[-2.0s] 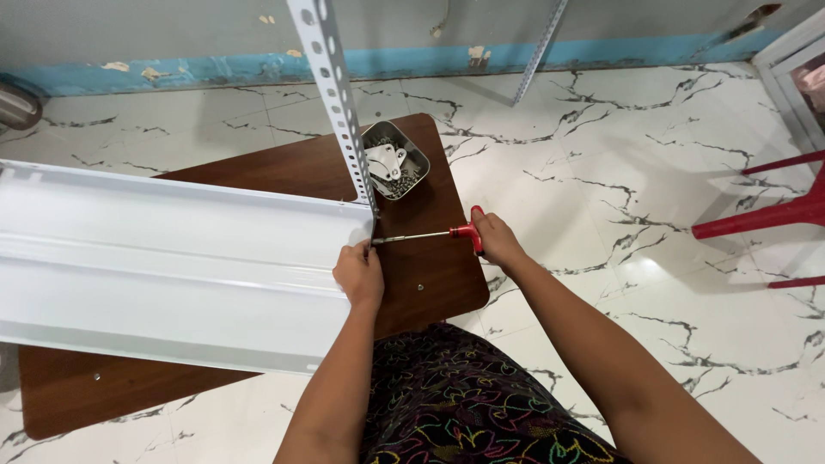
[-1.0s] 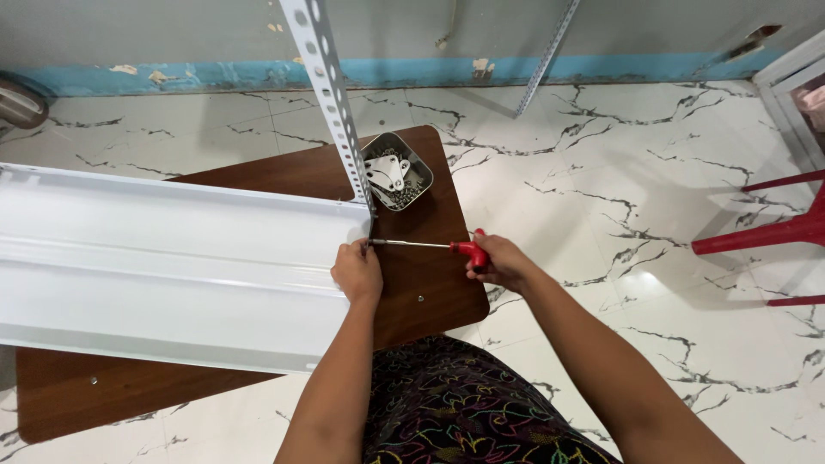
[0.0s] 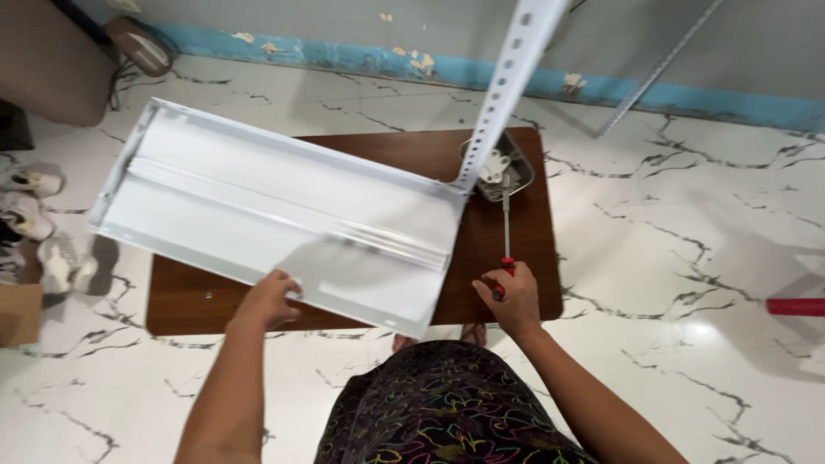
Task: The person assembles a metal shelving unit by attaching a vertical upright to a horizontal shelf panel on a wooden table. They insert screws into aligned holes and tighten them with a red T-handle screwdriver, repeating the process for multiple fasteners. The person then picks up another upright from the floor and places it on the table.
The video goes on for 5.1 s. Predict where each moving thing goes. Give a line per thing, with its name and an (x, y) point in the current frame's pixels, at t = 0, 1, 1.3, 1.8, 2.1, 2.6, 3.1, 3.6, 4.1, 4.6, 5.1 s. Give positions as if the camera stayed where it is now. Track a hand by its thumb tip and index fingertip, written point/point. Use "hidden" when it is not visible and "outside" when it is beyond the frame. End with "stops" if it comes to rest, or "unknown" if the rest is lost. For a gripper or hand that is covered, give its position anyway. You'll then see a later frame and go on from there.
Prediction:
red T-handle screwdriver: (507, 268) (455, 223) (417, 215) (429, 234) stops
white metal shelf panel with attached upright: (277, 217) (284, 248) (286, 253) (299, 248) stops
metal tin of screws and corner brackets: (503, 169) (503, 169) (503, 169) (527, 151) (494, 162) (435, 178) (380, 159) stops
left hand: (293, 314)/(295, 292) (389, 293)/(366, 293) (393, 300)/(368, 298) (393, 249)/(377, 263) (387, 237)/(375, 254) (414, 217)/(406, 235) (509, 183)/(509, 187) (597, 105)/(586, 108) outside/(689, 0) outside outside
right hand: (476, 285)/(488, 279) (442, 257)/(456, 250) (400, 252)/(413, 233) (533, 185)/(531, 191) (512, 195)/(515, 190) (454, 195)/(462, 188) (639, 237)/(632, 240) (761, 167)/(749, 174) outside outside outside

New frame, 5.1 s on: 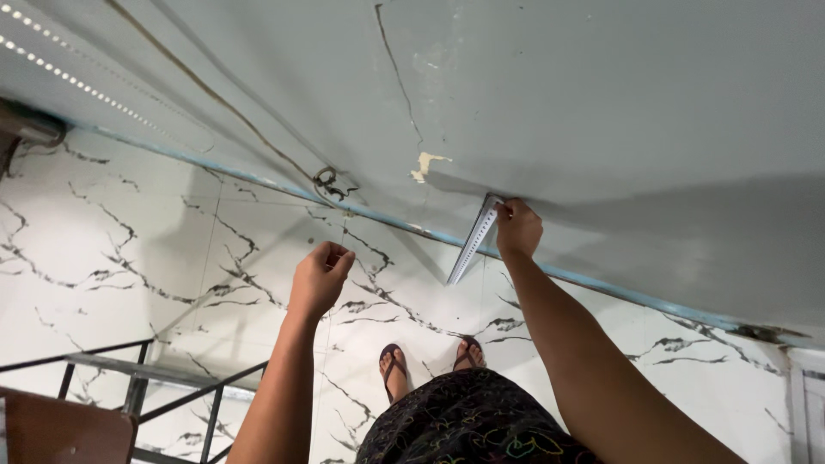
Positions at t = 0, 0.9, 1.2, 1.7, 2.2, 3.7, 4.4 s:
white slotted metal upright: (477, 240) (461, 226) (433, 240) (409, 303) (305, 363) outside outside
left hand: (350, 255)/(345, 258) (369, 253)/(360, 249) (386, 280)/(363, 252) (304, 402)/(294, 393) outside outside outside
right hand: (498, 206)/(504, 209) (489, 188)/(496, 191) (487, 177)/(484, 179) (533, 199)/(512, 191) (268, 385)/(265, 403) outside outside

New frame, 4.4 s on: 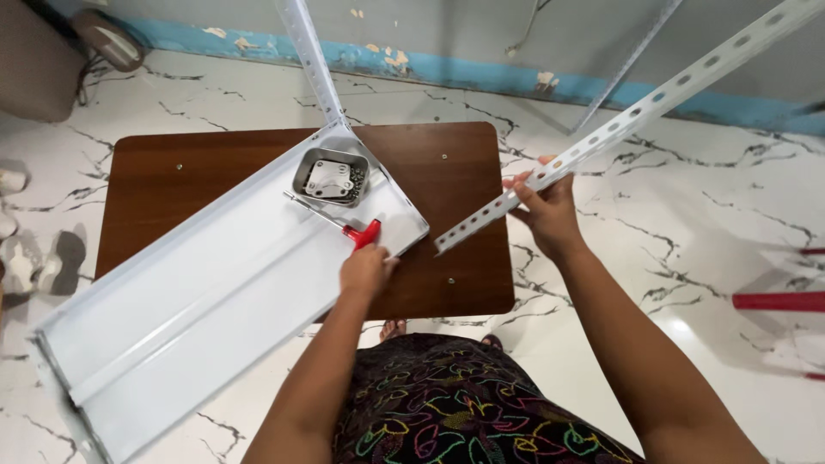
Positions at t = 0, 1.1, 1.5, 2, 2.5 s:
metal tin of screws and corner brackets: (331, 178) (331, 178) (331, 178) (331, 176) (309, 195)
white slotted metal upright: (619, 126) (550, 118) (540, 128) (567, 134) (553, 131)
left hand: (395, 260)/(386, 259) (430, 251)/(424, 236) (434, 240)/(435, 235) (361, 214)/(358, 192) (319, 218)/(326, 218)
right hand: (519, 188)/(541, 163) (472, 182)/(482, 157) (444, 207)/(455, 186) (451, 215)/(459, 198) (455, 210)/(464, 194)

